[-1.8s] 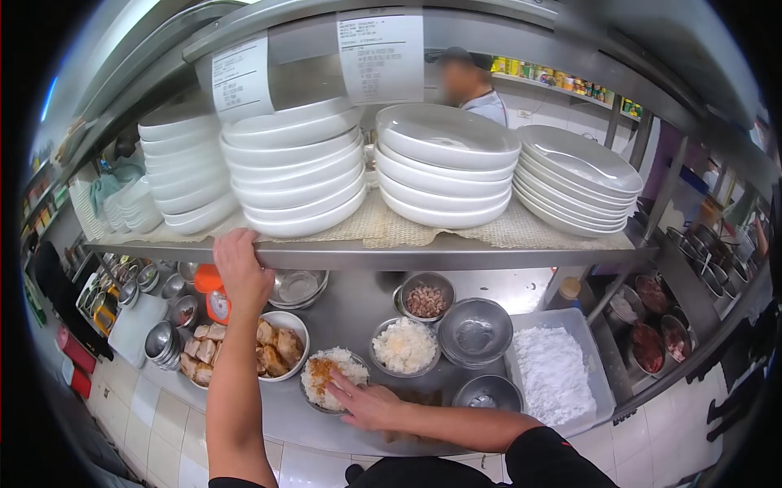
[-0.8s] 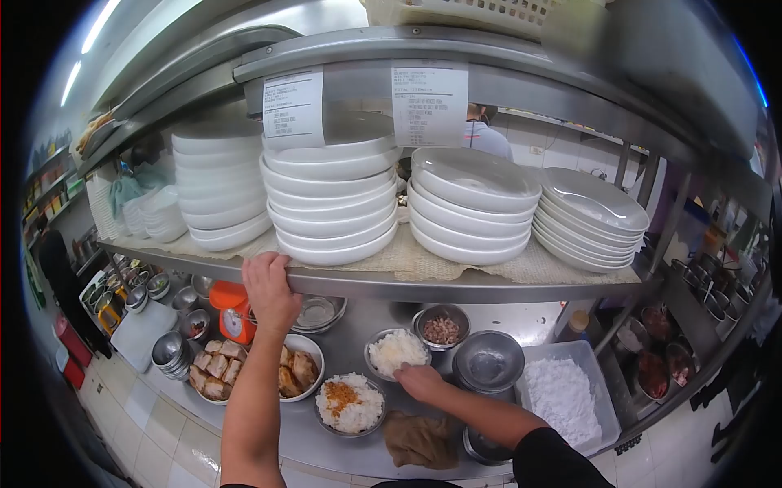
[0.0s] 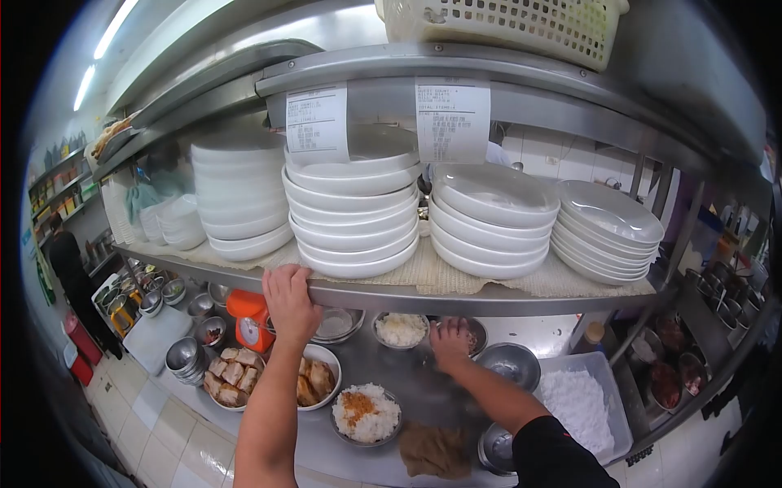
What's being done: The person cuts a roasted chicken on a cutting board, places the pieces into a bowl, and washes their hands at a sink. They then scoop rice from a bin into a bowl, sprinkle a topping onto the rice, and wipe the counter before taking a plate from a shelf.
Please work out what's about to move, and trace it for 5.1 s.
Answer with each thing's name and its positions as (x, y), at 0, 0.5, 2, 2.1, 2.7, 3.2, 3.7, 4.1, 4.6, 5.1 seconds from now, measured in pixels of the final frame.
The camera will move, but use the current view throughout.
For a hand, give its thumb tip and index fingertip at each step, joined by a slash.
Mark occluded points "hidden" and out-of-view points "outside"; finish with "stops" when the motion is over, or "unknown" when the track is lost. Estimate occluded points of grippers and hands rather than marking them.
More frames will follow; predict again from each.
brown cloth: (435, 450) (435, 450) (435, 450) (435, 450) (435, 450) (436, 449) (443, 392) (419, 361) (441, 391) (424, 459)
left hand: (310, 297)/(307, 271) (309, 296)/(307, 271) (309, 299)/(306, 272) (310, 299)/(306, 271) (310, 303)/(304, 273) (310, 301)/(302, 271) (311, 298)/(305, 269) (313, 298)/(309, 266) (307, 300)/(304, 269) (359, 432)/(358, 434)
right hand: (438, 351)/(437, 322) (453, 345)/(455, 323) (409, 402)/(409, 396) (412, 402)/(412, 398) outside (400, 468)/(421, 445) (441, 404)/(454, 395) (409, 369)/(415, 357) (439, 400)/(444, 395) (427, 475)/(431, 475)

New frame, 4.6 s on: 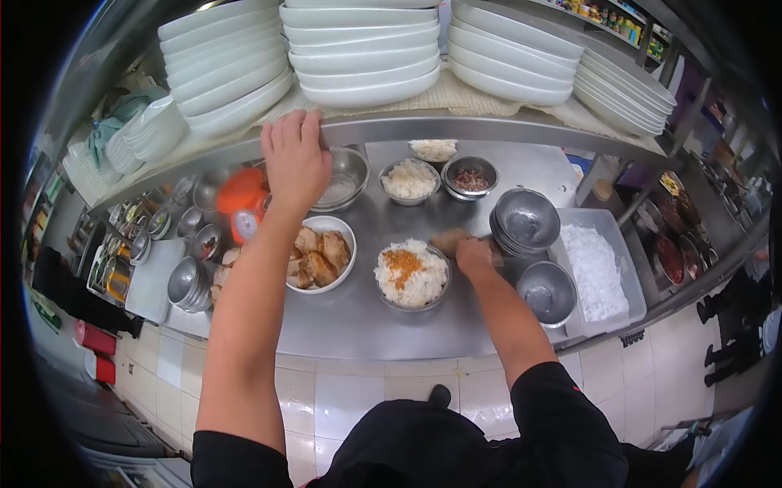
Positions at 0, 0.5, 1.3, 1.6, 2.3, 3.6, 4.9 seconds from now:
steel bowl of rice with orange topping: (412, 274) (412, 274) (381, 324) (319, 364) (303, 354) (391, 264) (391, 264)
brown cloth: (462, 245) (460, 320) (413, 253) (368, 244) (381, 255) (467, 301) (473, 306)
left hand: (321, 147)/(316, 109) (393, 299)/(390, 304) (358, 349)/(360, 341) (310, 398)/(310, 384) (289, 382)/(292, 376) (389, 327)/(387, 329) (329, 308)/(331, 306)
right hand: (463, 254)/(466, 249) (468, 339)/(471, 338) (418, 254)/(419, 238) (374, 248)/(368, 236) (382, 276)/(376, 257) (464, 320)/(466, 300) (577, 47)/(580, 25)

